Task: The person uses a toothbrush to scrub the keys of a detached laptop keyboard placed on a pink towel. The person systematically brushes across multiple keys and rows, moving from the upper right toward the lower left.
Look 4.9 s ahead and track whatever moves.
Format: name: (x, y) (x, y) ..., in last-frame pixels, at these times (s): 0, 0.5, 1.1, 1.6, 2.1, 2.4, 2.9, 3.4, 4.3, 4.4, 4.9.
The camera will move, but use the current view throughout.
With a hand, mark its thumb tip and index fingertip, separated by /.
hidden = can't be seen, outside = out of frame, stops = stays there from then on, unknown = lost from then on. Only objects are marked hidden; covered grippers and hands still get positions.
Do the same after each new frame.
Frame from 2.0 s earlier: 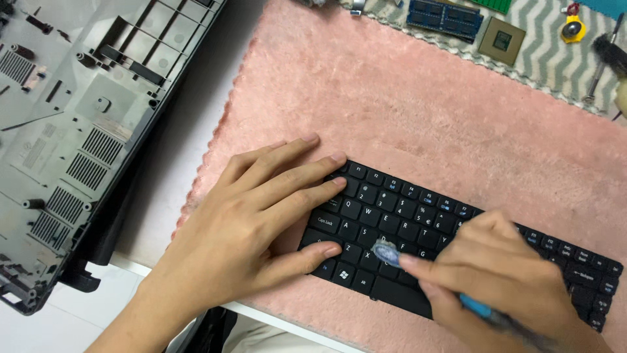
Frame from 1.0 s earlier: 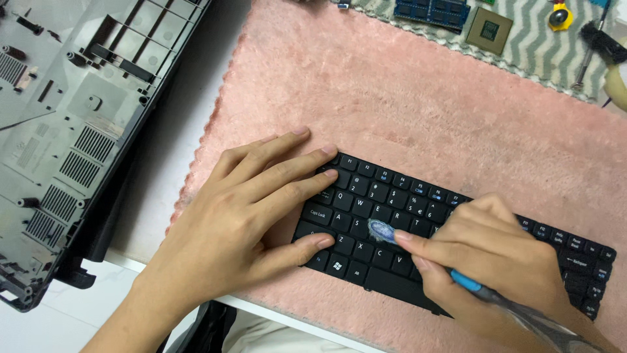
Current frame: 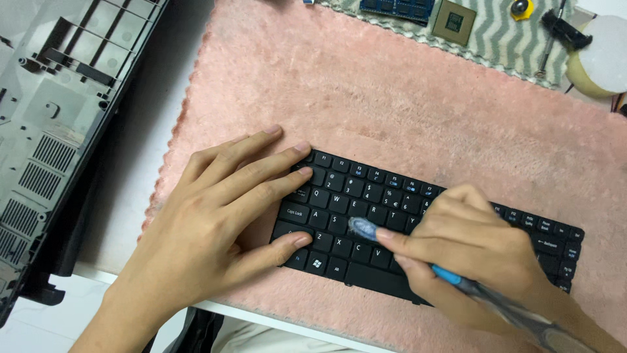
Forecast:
blue and gray toothbrush: (458, 281) (463, 294) (482, 250) (444, 263) (436, 262) (431, 269) (436, 275) (444, 267) (476, 264) (490, 254) (415, 280)
right hand: (393, 244)/(375, 242) (386, 242)/(381, 264) (427, 224)/(428, 204) (393, 242)/(379, 231) (387, 236)/(374, 231) (384, 249)/(370, 224) (383, 253)/(365, 234) (389, 248)/(371, 233) (415, 250)/(413, 238) (437, 232)/(433, 221) (372, 262)/(349, 235)

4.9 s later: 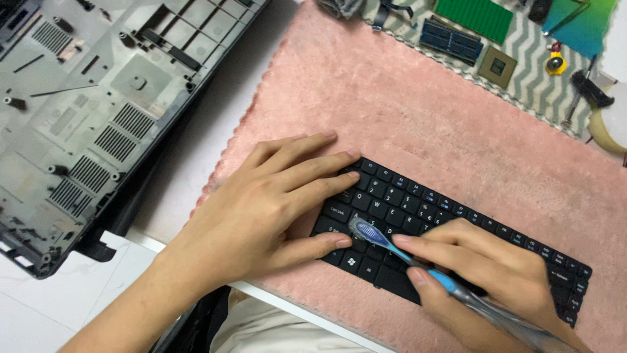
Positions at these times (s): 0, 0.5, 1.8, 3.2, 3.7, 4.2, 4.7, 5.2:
blue and gray toothbrush: (452, 287) (437, 278) (436, 288) (475, 293) (480, 315) (412, 272) (415, 277) (436, 278)
left hand: (350, 245)/(356, 179) (348, 240)/(355, 177) (350, 244)/(353, 181) (351, 244)/(355, 180) (353, 245)/(358, 179) (351, 256)/(355, 160) (354, 252)/(358, 158) (358, 252)/(352, 163)
right hand: (409, 266)/(391, 238) (403, 258)/(382, 243) (395, 263)/(387, 253) (433, 265)/(414, 251) (430, 272)/(419, 272) (367, 243)/(352, 223) (381, 246)/(362, 240) (389, 249)/(369, 239)

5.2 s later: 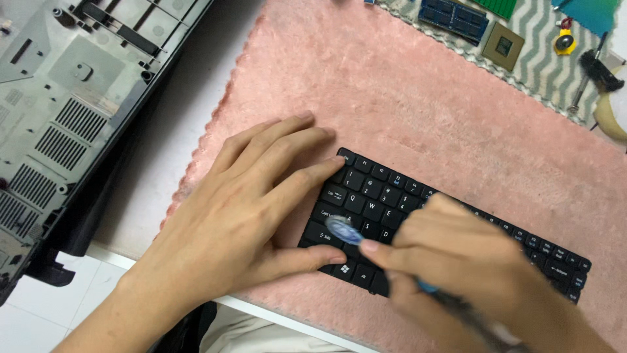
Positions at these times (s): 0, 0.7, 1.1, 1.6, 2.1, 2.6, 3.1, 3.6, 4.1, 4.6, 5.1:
blue and gray toothbrush: (435, 292) (420, 259) (442, 264) (447, 294) (398, 299) (406, 293) (421, 286) (422, 281) (407, 272) (417, 263) (427, 262)
left hand: (349, 263)/(341, 163) (348, 265)/(331, 177) (350, 264)/(337, 173) (341, 291)/(345, 164) (342, 276)/(346, 170) (346, 282)/(348, 174) (344, 285)/(346, 173) (343, 283)/(343, 175) stops
right hand: (384, 258)/(361, 248) (371, 232)/(350, 220) (389, 235)/(363, 233) (393, 266)/(358, 244) (344, 269)/(323, 251) (360, 282)/(326, 262) (360, 265)/(405, 287) (368, 266)/(383, 286) (354, 259)/(353, 267) (365, 254)/(351, 250) (380, 259)/(360, 261)

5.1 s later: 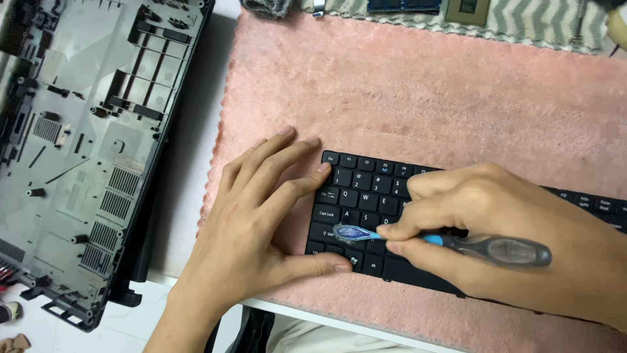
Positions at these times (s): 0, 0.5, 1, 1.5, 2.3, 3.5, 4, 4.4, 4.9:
blue and gray toothbrush: (443, 240) (450, 243) (447, 235) (457, 219) (458, 223) (465, 220) (466, 219) (471, 217) (477, 211)
right hand: (393, 245)/(377, 251) (396, 253)/(400, 270) (400, 253)/(373, 245) (408, 241)/(382, 232) (414, 249)/(385, 234) (418, 245)/(396, 243) (420, 243)/(397, 242) (424, 243)/(404, 239) (425, 234)/(404, 231)

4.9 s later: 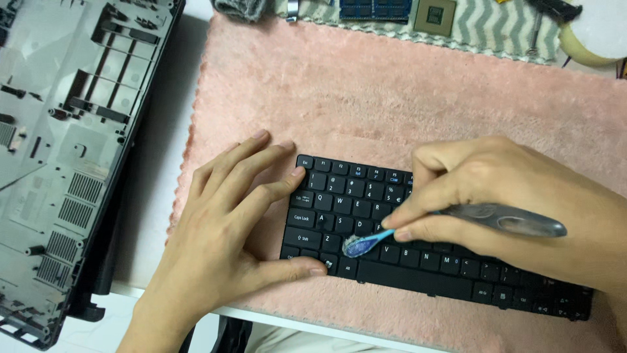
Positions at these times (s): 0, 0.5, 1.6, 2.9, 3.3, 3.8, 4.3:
blue and gray toothbrush: (447, 212) (434, 214) (463, 309) (444, 323) (471, 298) (470, 305) (481, 314)
right hand: (399, 235)/(379, 233) (390, 236)/(369, 231) (410, 289)/(397, 280) (400, 292)/(414, 314) (419, 281)/(414, 282) (425, 293)/(413, 290) (430, 300)/(428, 306)

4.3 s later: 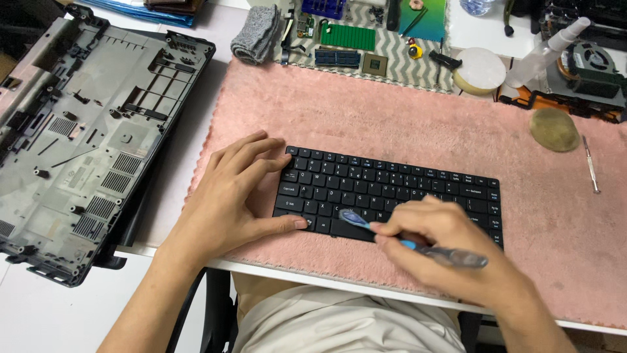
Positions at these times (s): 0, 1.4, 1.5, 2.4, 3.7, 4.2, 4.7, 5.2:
blue and gray toothbrush: (414, 246) (429, 228) (421, 233) (423, 250) (462, 232) (458, 219) (427, 224) (431, 259)
right hand: (379, 241)/(380, 248) (392, 228)/(377, 224) (387, 231)/(370, 225) (392, 242)/(386, 244) (419, 212)/(412, 199) (422, 194)/(419, 188) (394, 205)/(385, 189) (395, 243)/(385, 225)

